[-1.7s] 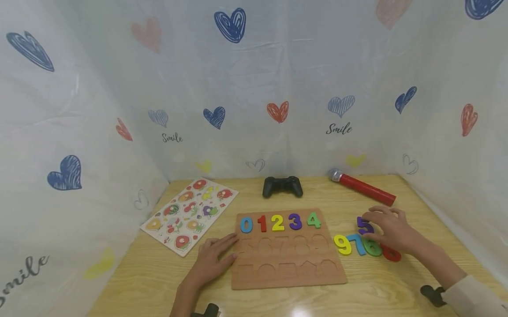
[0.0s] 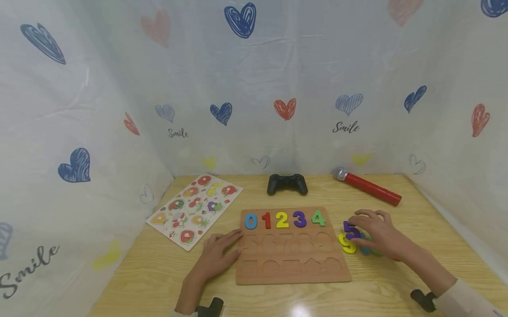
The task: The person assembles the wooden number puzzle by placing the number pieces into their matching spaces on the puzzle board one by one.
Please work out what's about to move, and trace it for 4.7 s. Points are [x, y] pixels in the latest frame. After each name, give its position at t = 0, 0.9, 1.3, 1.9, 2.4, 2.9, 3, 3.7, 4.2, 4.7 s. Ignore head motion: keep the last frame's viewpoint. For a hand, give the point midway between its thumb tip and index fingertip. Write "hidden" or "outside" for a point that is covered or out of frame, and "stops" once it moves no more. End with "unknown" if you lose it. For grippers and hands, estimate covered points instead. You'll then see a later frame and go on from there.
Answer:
purple number 5 piece: [352, 230] [342, 234] [335, 235] [327, 236] [320, 237] [310, 240] [308, 240] [296, 240] [288, 241] [280, 242]
right hand: [350, 237] [339, 239] [332, 240] [323, 242] [315, 243] [306, 243] [304, 244] [292, 244] [283, 245] [274, 246]

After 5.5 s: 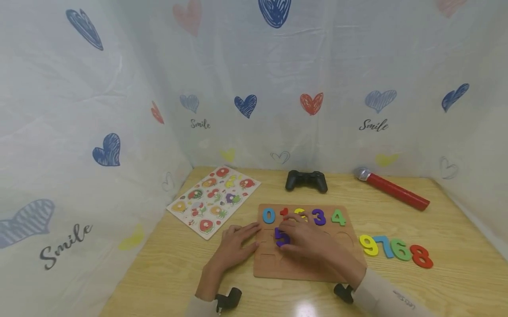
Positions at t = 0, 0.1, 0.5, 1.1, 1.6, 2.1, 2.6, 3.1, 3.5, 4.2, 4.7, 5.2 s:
purple number 5 piece: [283, 237] [282, 237] [279, 238] [272, 237] stops
right hand: [276, 241] [276, 242] [273, 242] [266, 242] [263, 242] [266, 241] [284, 246] [303, 246] [322, 247] [348, 247] [365, 248] [379, 249]

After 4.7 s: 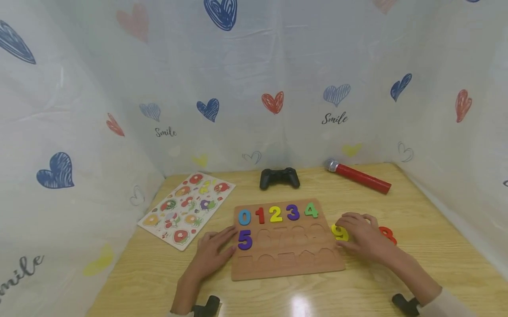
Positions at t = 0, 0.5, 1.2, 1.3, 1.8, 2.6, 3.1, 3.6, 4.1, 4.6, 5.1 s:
green number 6 piece: [367, 233] [367, 233] [367, 233] [369, 232] [368, 232] [366, 231] [355, 230] [343, 231] [335, 232] [327, 233] [321, 235]
right hand: [335, 238] [348, 236] [362, 236] [363, 236] [367, 237] [363, 235] [354, 235] [343, 236] [333, 239] [325, 240] [319, 240]

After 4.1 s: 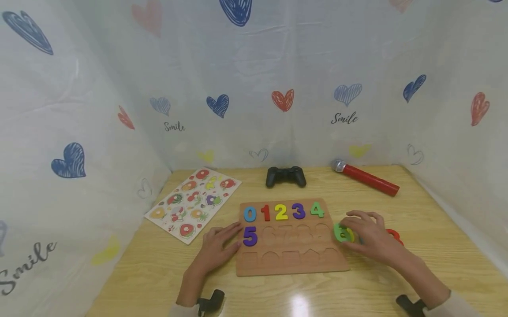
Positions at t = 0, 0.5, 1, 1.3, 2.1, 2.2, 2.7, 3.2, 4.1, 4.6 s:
green number 6 piece: [342, 232] [334, 233] [328, 235] [325, 235] [315, 235] [313, 235] [307, 235] [301, 235] [289, 235] [284, 235]
right hand: [339, 239] [331, 240] [325, 240] [322, 240] [313, 241] [311, 241] [304, 240] [296, 239] [284, 241] [280, 239]

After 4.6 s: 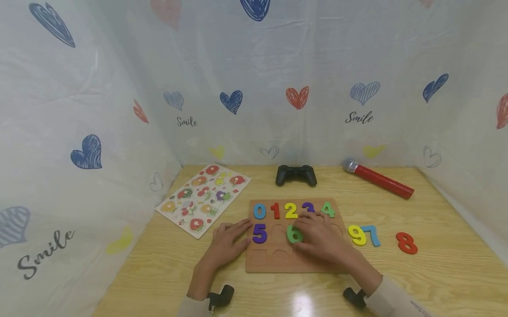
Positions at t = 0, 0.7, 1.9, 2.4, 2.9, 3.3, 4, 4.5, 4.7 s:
green number 6 piece: [294, 234] [286, 233] [279, 232] stops
right hand: [291, 238] [281, 236] [276, 237] [288, 237] [306, 240] [317, 240] [337, 240] [349, 240] [356, 240]

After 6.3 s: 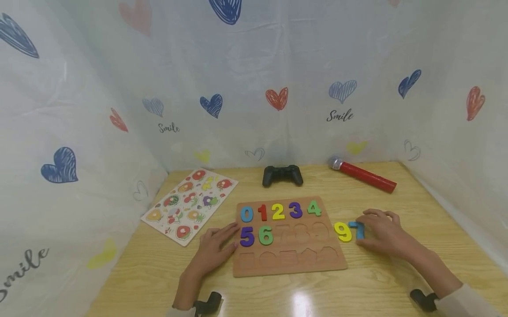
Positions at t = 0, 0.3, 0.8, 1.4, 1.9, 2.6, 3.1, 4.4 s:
blue number 7 piece: [358, 229] [357, 229] [346, 229] [334, 231] [327, 232] [320, 231] [313, 232] [295, 233]
right hand: [356, 235] [354, 234] [345, 235] [333, 238] [326, 237] [318, 238] [312, 238] [293, 237]

